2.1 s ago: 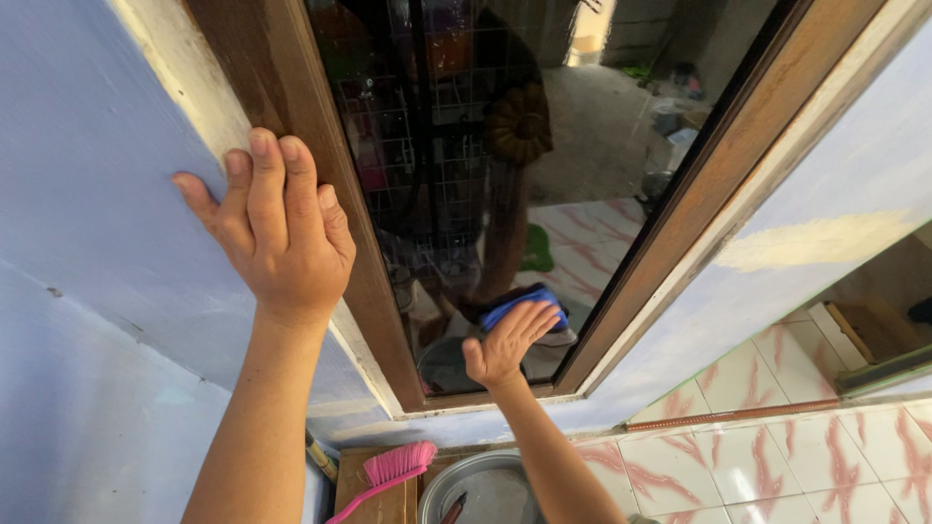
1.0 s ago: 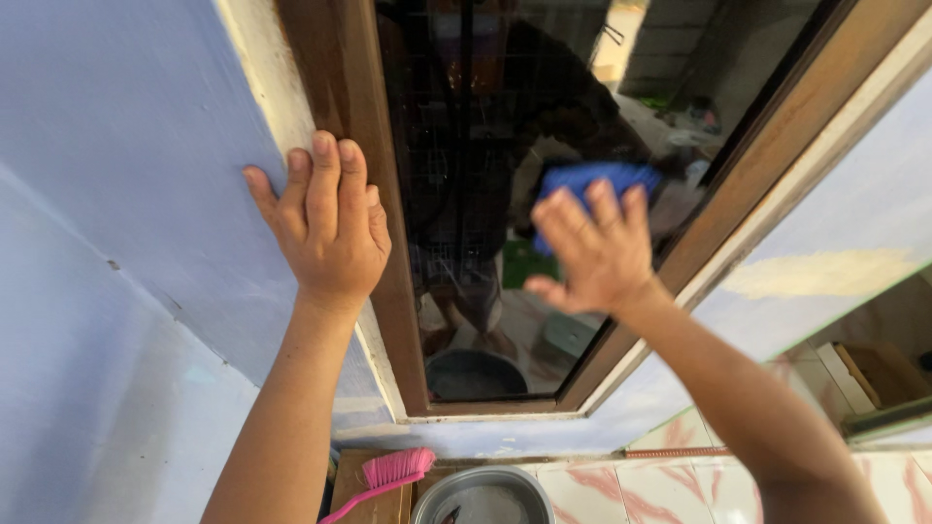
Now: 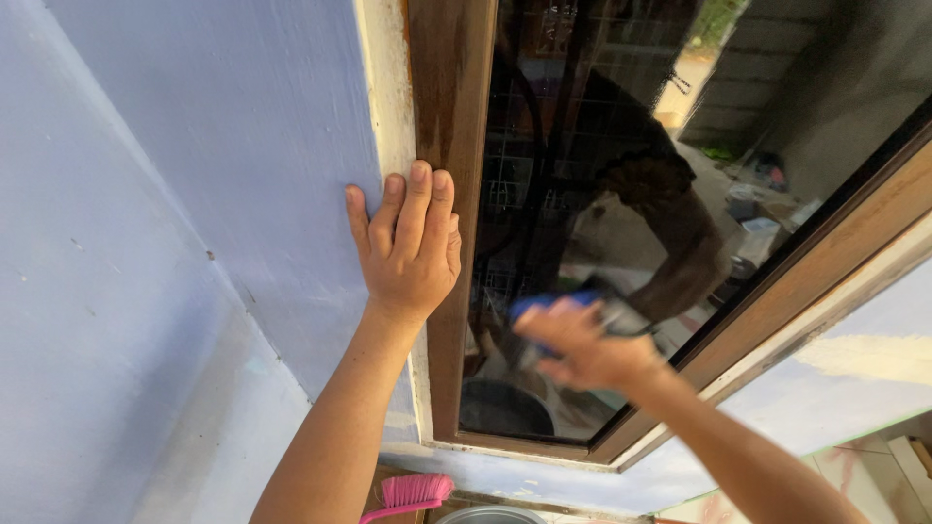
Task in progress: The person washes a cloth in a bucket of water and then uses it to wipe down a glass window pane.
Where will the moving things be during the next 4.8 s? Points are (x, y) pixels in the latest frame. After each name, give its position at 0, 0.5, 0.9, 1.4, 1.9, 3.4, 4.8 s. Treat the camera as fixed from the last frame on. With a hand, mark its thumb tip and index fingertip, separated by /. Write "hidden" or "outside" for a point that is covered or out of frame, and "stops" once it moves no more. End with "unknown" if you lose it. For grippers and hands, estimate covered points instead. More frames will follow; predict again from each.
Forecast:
blue and grey cloth: (568, 314) (546, 300) (498, 426) (511, 361) (881, 103) outside outside
left hand: (453, 213)/(445, 171) (453, 217)/(444, 176) (449, 219)/(442, 179) (458, 215)/(449, 173) (458, 204)/(448, 161) outside outside
right hand: (552, 371)/(541, 329) (503, 363)/(506, 303) (494, 476)/(474, 439) (517, 412)/(494, 376) (720, 149)/(862, 62) outside outside

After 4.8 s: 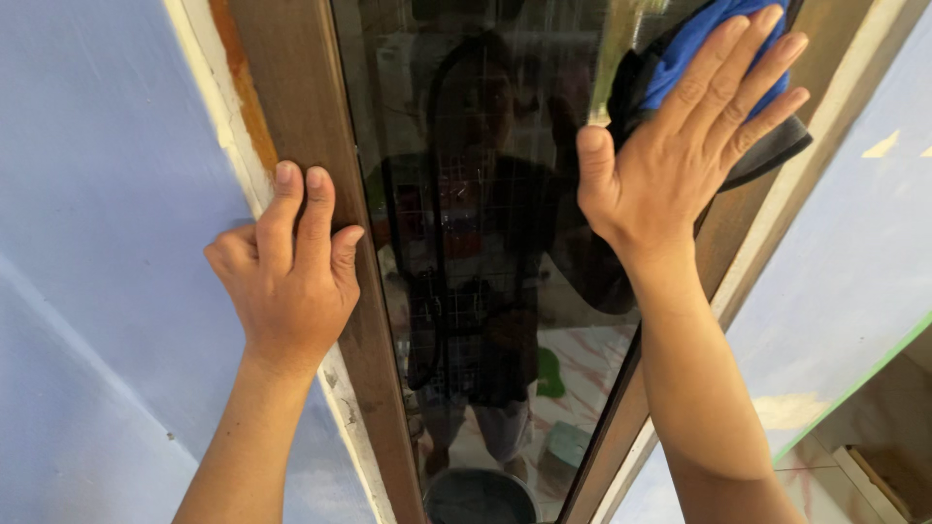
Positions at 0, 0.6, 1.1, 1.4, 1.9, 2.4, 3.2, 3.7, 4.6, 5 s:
blue and grey cloth: (709, 84) (693, 154) (676, 167) (493, 149) (457, 438) (494, 504) outside outside outside outside
left hand: (358, 222)/(322, 172) (356, 220)/(321, 171) (351, 217)/(316, 170) (350, 229)/(318, 182) (348, 217)/(319, 171) (433, 470)/(414, 436) outside outside outside outside
right hand: (582, 127)/(734, 25) (563, 214)/(694, 122) (553, 220)/(678, 133) (405, 273)/(452, 129) (457, 453)/(422, 440) (496, 485)/(479, 474) outside outside outside/(593, 516) outside

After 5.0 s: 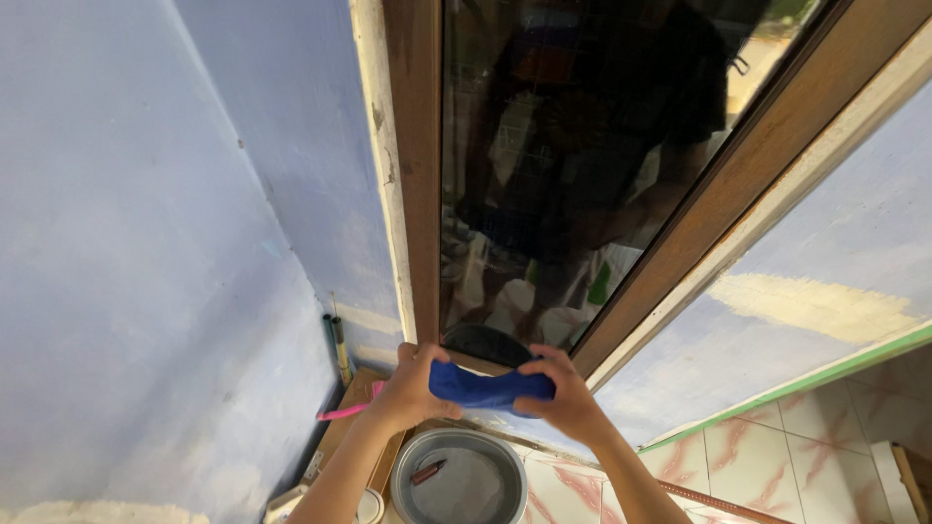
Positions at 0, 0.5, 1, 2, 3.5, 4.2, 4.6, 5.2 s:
blue and grey cloth: (489, 386) (478, 286) (482, 247) (466, 324) (456, 391) (489, 334) (529, 279) outside
left hand: (455, 402)/(442, 359) (434, 284)/(439, 276) (446, 255)/(448, 242) (445, 339)/(453, 325) (429, 382)/(431, 373) (439, 317)/(443, 305) (474, 280)/(471, 259) outside
right hand: (524, 398)/(527, 370) (527, 298)/(525, 289) (510, 261)/(507, 247) (486, 341)/(474, 324) (483, 394)/(482, 383) (560, 354)/(564, 343) (603, 309)/(605, 285) outside

